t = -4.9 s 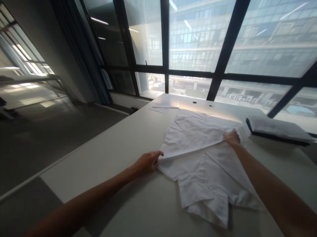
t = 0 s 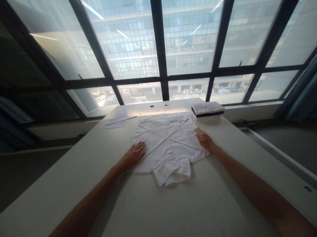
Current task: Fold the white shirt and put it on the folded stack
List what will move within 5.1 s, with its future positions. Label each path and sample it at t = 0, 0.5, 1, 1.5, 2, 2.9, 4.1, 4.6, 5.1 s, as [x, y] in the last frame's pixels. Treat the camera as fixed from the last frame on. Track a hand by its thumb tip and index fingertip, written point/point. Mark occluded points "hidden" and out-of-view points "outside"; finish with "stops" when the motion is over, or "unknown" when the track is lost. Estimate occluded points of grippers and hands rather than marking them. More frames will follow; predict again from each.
left hand: [144, 153]/[146, 144] [141, 160]/[145, 151] [151, 178]/[161, 163] [159, 159]/[153, 167] [159, 157]/[155, 156] [173, 164]/[173, 148] [165, 182]/[163, 163] [168, 180]/[166, 171] [166, 178]/[165, 170]
right hand: [196, 135]/[193, 130] [192, 143]/[188, 137] [195, 165]/[184, 158] [184, 155]/[188, 160] [186, 154]/[183, 148] [168, 161]/[168, 149] [177, 175]/[174, 161] [179, 177]/[175, 164] [180, 176]/[175, 164]

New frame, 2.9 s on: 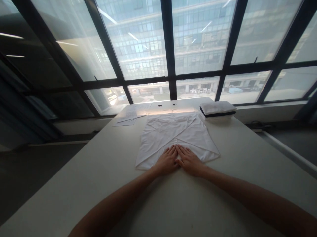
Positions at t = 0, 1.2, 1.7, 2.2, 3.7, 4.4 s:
white shirt: [176, 137] [178, 141] [178, 144] [178, 144] [178, 151] [173, 154]
left hand: [180, 162]/[180, 147] [173, 180]/[171, 161] [176, 178]/[174, 169] [174, 176]/[173, 168] [153, 135]/[154, 130] [153, 156]/[151, 149]
right hand: [176, 160]/[176, 147] [185, 174]/[182, 160] [187, 176]/[182, 163] [187, 175]/[182, 163] [161, 191]/[156, 175] [213, 173]/[200, 167]

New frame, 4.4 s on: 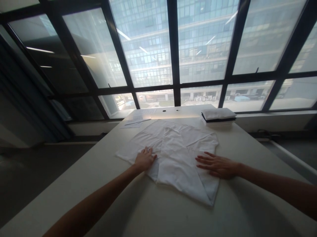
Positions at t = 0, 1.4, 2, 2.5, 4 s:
white shirt: [174, 154] [173, 151] [175, 153] [175, 154] [177, 145]
left hand: [156, 156]/[154, 150] [152, 171]/[157, 159] [121, 182]/[129, 171] [116, 179]/[126, 171] [133, 152]/[130, 158]
right hand: [210, 173]/[198, 167] [206, 157]/[199, 150] [226, 182]/[216, 172] [229, 177]/[216, 172] [214, 143]/[217, 146]

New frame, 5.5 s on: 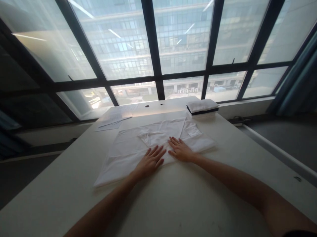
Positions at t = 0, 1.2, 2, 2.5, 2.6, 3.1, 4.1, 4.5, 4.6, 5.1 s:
white shirt: [158, 146] [164, 153] [164, 156] [168, 159] [167, 159] [163, 157] [165, 163] [168, 162] [167, 162] [164, 162]
left hand: [164, 160]/[166, 150] [116, 181]/[116, 169] [125, 140]/[123, 136] [128, 138]/[125, 137] [128, 137]/[125, 137] [118, 134]/[120, 132] [129, 156]/[131, 150] [145, 156]/[146, 146] [144, 161]/[146, 147] [125, 166]/[133, 161]
right hand: [168, 151]/[168, 141] [198, 150]/[195, 141] [185, 129]/[183, 125] [182, 127]/[179, 124] [182, 127]/[180, 125] [184, 123]/[183, 123] [194, 140]/[192, 141] [192, 141]/[187, 139] [191, 141]/[184, 139] [187, 137]/[182, 137]

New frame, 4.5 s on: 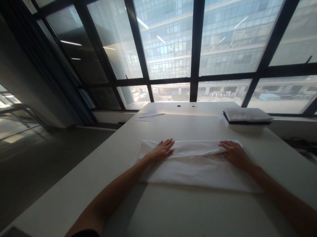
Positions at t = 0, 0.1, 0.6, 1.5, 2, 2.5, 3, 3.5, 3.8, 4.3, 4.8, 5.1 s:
white shirt: [193, 165] [193, 165] [192, 164] [188, 166] [189, 165] [191, 166] [186, 163] [188, 161] stops
left hand: [173, 152]/[175, 143] [172, 156]/[175, 144] [156, 155]/[162, 153] [145, 144]/[143, 138] [146, 142]/[144, 138] [175, 151]/[176, 142] [154, 148]/[155, 141] [196, 156]/[198, 146] [198, 153]/[203, 150] [197, 157]/[207, 154] stops
right hand: [226, 152]/[218, 148] [223, 152]/[215, 147] [220, 147]/[213, 145] [205, 146]/[201, 140] [209, 150]/[206, 143] [209, 151]/[207, 143] [217, 148]/[216, 142] [244, 142]/[237, 139] [241, 143]/[234, 141] [220, 139]/[218, 134] [232, 142]/[235, 138] [233, 141]/[233, 135]

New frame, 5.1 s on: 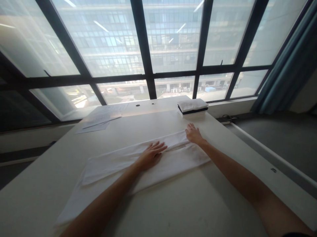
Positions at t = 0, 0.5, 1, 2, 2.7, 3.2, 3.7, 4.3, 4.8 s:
white shirt: [144, 165] [146, 165] [145, 167] [147, 164] [143, 164] [143, 164] [142, 165] [142, 166] [131, 170]
left hand: [161, 154]/[168, 148] [163, 163]/[168, 150] [150, 151]/[150, 143] [79, 160]/[82, 157] [169, 147]/[168, 140] [170, 147]/[169, 140] [171, 149]/[171, 141] [171, 149]/[171, 141] [155, 132]/[163, 134]
right hand: [187, 129]/[187, 125] [167, 140]/[168, 133] [179, 136]/[182, 130] [177, 133]/[177, 131] [174, 137]/[172, 132] [191, 125]/[192, 128] unknown

